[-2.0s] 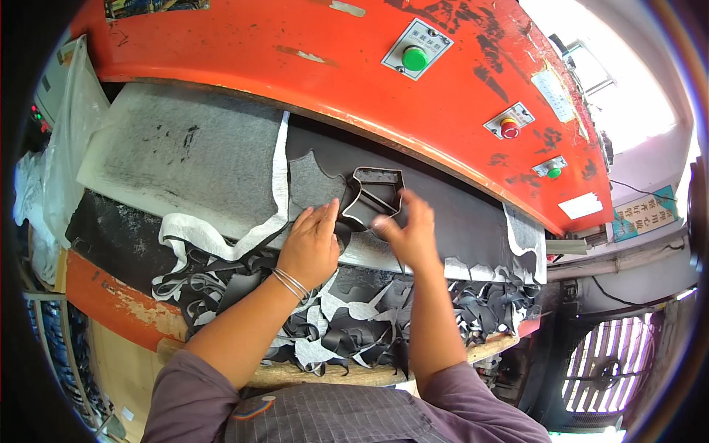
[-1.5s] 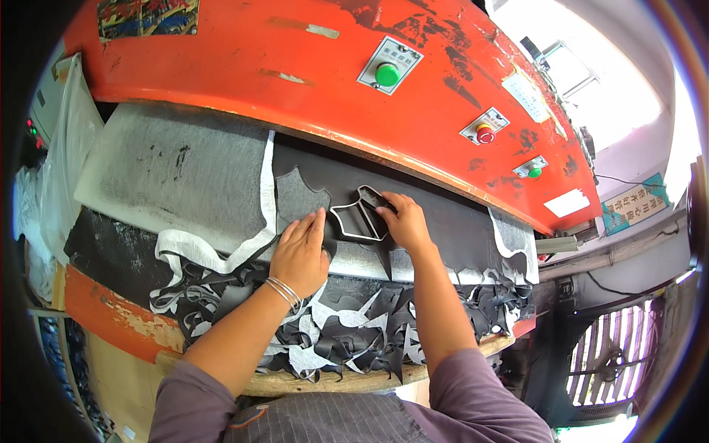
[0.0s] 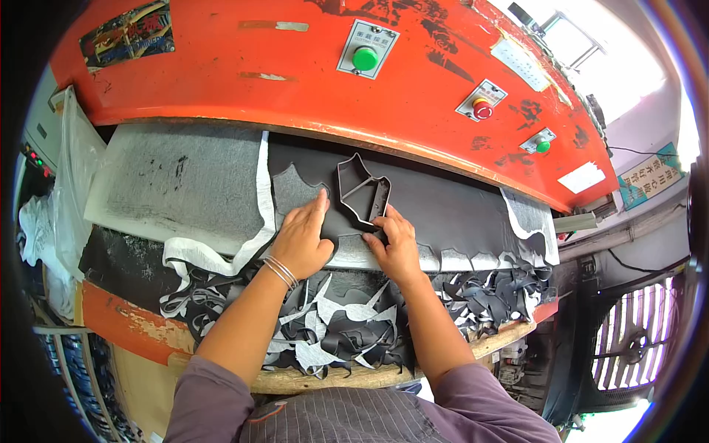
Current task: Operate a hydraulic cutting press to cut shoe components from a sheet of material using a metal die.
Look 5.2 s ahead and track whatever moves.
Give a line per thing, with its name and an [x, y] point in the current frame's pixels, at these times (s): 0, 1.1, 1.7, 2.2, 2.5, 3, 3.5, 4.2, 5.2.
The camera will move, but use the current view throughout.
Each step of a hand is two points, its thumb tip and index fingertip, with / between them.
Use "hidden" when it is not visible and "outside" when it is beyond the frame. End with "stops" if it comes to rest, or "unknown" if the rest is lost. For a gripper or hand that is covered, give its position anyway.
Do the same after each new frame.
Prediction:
metal cutting die: [363, 194] [353, 210] [362, 187] [358, 201] [355, 198] [360, 210] [360, 204] [375, 226] [359, 218]
left hand: [319, 241]/[319, 189] [319, 235]/[318, 199] [314, 228]/[313, 194] [318, 233]/[319, 197] [321, 235]/[320, 192] [323, 232]/[317, 185] [319, 217]/[315, 176] [324, 204]/[323, 174] [336, 391]/[325, 385]
right hand: [367, 238]/[375, 221] [350, 189]/[338, 188] [383, 180]/[383, 173] [382, 199]/[385, 199] [372, 224]/[389, 193] [380, 247]/[395, 205] [379, 242]/[392, 201] [518, 215]/[536, 193] [366, 396]/[363, 377]

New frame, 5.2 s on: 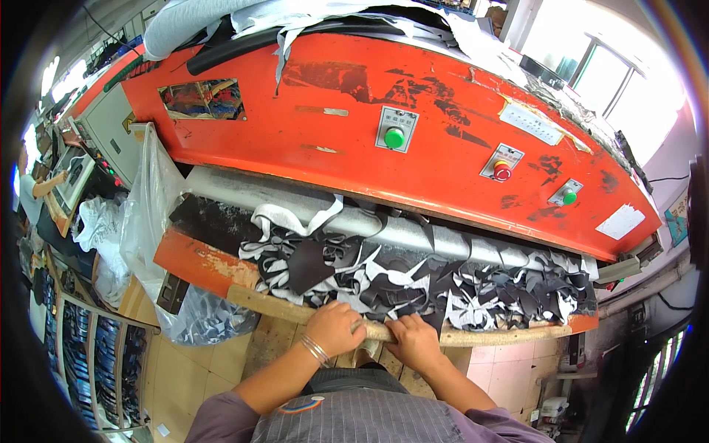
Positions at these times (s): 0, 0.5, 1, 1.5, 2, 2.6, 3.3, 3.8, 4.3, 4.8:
metal cutting die: [400, 199] [396, 199] [398, 240] [447, 206] [450, 212] [449, 211] hidden hidden [446, 205] [466, 238]
sliding press table with wooden handle and cutting board: [377, 271] [386, 281] [386, 281] [386, 281] [386, 281] [386, 281] [386, 281] [399, 276] [411, 282] [411, 282]
left hand: [362, 326]/[356, 322] [377, 220]/[364, 218] [396, 253]/[398, 217] [413, 243]/[411, 232] [434, 243]/[432, 231] [435, 245]/[432, 233] [420, 199]/[408, 210] [428, 330]/[420, 329] [431, 241]/[423, 217] [443, 246]/[439, 239]
right hand: [388, 347]/[388, 324] [403, 226]/[406, 189] [392, 273]/[395, 249] [448, 232]/[451, 210] [459, 243]/[471, 211] [459, 241]/[471, 211] [554, 210]/[567, 203] [444, 345]/[445, 327] [445, 233]/[447, 204] [474, 263]/[472, 236]

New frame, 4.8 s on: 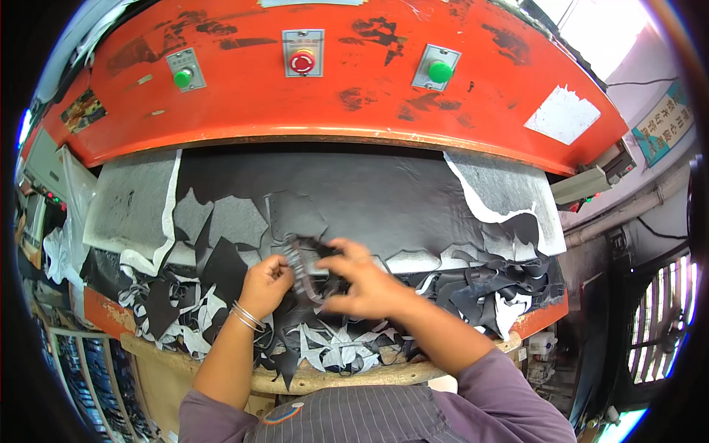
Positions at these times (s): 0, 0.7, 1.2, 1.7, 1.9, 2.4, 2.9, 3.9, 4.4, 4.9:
metal cutting die: [310, 269] [365, 223] [370, 226] [367, 228] [370, 227] hidden hidden [341, 220] [415, 216] [419, 223]
sliding press table with wooden handle and cutting board: [316, 288] [316, 288] [316, 288] [316, 288] [316, 288] [316, 288] [311, 291] [336, 293] stops
black cut leather piece: [305, 271] [302, 224] [233, 265] stops
black cut leather piece: hidden hidden hidden hidden hidden hidden hidden [345, 218] [364, 224] [358, 225]
left hand: [294, 272]/[292, 261] [292, 226]/[282, 221] [331, 266]/[315, 243] [350, 261]/[338, 247] [351, 261]/[338, 245] [121, 204]/[128, 211] [322, 398]/[314, 382] [324, 237]/[318, 200] [359, 228]/[339, 200] [396, 267]/[396, 246]
right hand: [327, 304]/[321, 264] [382, 262]/[395, 215] [388, 264]/[398, 218] [386, 265]/[396, 218] [387, 265]/[396, 218] [522, 148]/[573, 137] [352, 394]/[352, 377] [351, 251]/[355, 217] [416, 246]/[418, 216] [439, 263]/[444, 216]

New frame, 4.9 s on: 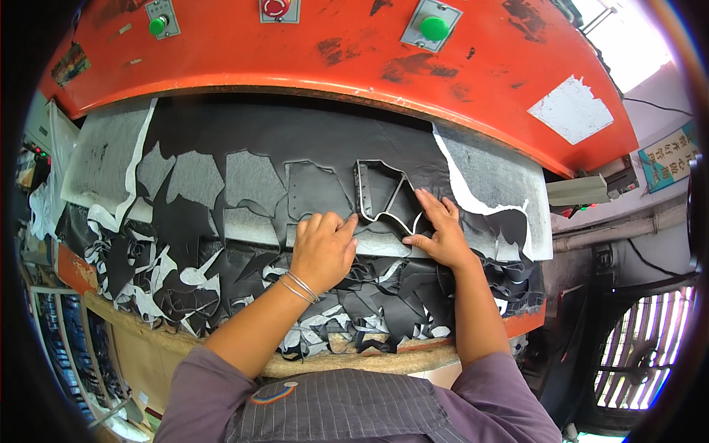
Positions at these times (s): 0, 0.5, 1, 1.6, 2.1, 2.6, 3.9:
metal cutting die: [388, 196] [389, 199] [386, 198] hidden hidden [389, 314] [389, 314]
sliding press table with wooden handle and cutting board: [299, 264] [299, 264] [299, 264] [299, 264] [292, 252] [260, 241] [260, 241]
left hand: [353, 243]/[355, 219] [356, 243]/[355, 220] [344, 244]/[342, 221] [117, 232]/[117, 248] [285, 359]/[280, 352] [283, 232]/[275, 213] [146, 234]/[147, 230]
right hand: [405, 246]/[418, 192] [405, 245]/[418, 192] [396, 251]/[415, 196] [383, 287]/[404, 276] [330, 362]/[329, 347] [367, 249]/[386, 196] [373, 211]/[398, 176]

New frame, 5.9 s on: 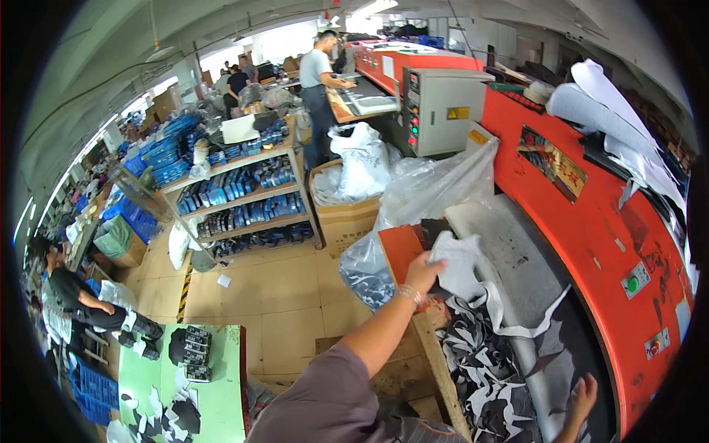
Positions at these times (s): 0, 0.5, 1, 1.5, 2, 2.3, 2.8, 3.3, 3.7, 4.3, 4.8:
metal cutting die: outside outside outside outside outside outside outside [547, 340] [542, 309] [544, 306] [542, 315]
large black leather sheet: [571, 354] [559, 338] [577, 380] [557, 359] [562, 372] stops
stack of white-backed cut leather pieces: [456, 264] [414, 234] stops
left hand: [440, 273]/[438, 266] [497, 318]/[495, 289] [499, 347]/[497, 343] [466, 309]/[462, 305] [443, 298]/[440, 289] [539, 359]/[552, 337] outside [518, 316]/[527, 304] [513, 313]/[524, 288] [515, 309]/[525, 290] [531, 302]/[537, 287]

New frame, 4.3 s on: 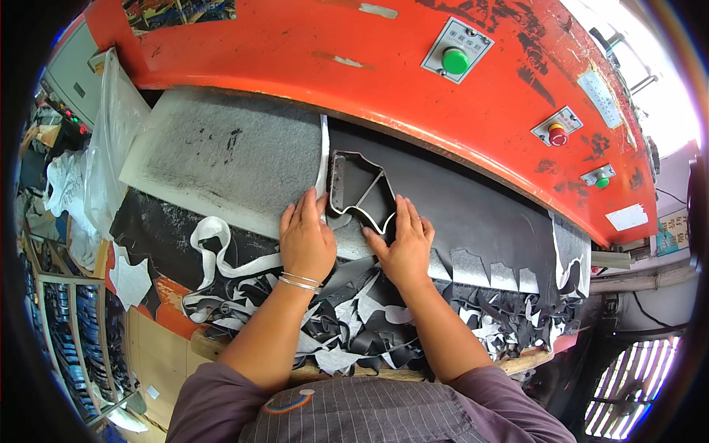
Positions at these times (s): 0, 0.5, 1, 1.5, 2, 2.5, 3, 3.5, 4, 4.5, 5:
metal cutting die: [361, 190] [370, 218] [372, 214] [375, 211] [378, 207] [385, 262] [480, 252] [455, 250] [452, 247] [467, 256] [478, 252]
sliding press table with wooden handle and cutting board: [349, 277] [349, 277] [349, 277] [371, 272] [354, 273] stops
stack of white-backed cut leather pieces: [130, 280] [130, 280] [130, 280] [130, 280] [130, 280] [130, 280] [138, 288] [182, 280] [371, 191] [378, 210] [157, 282]
left hand: [322, 224]/[311, 190] [331, 221]/[321, 189] [504, 240]/[467, 249] [381, 366]/[368, 365] [354, 255]/[344, 213] [379, 274]/[384, 235] [146, 293]/[122, 270] [177, 286]/[171, 247] [363, 198]/[344, 153] [365, 210]/[345, 174] [164, 283]/[141, 279]
right hand: [367, 232]/[403, 199] [512, 247]/[542, 225] [639, 277]/[645, 273] [399, 378]/[407, 363] [383, 260]/[396, 206] [381, 305]/[368, 261] [473, 282]/[488, 260] [423, 237]/[438, 211] [443, 243]/[458, 223] [459, 253]/[472, 233] [473, 248]/[484, 228]

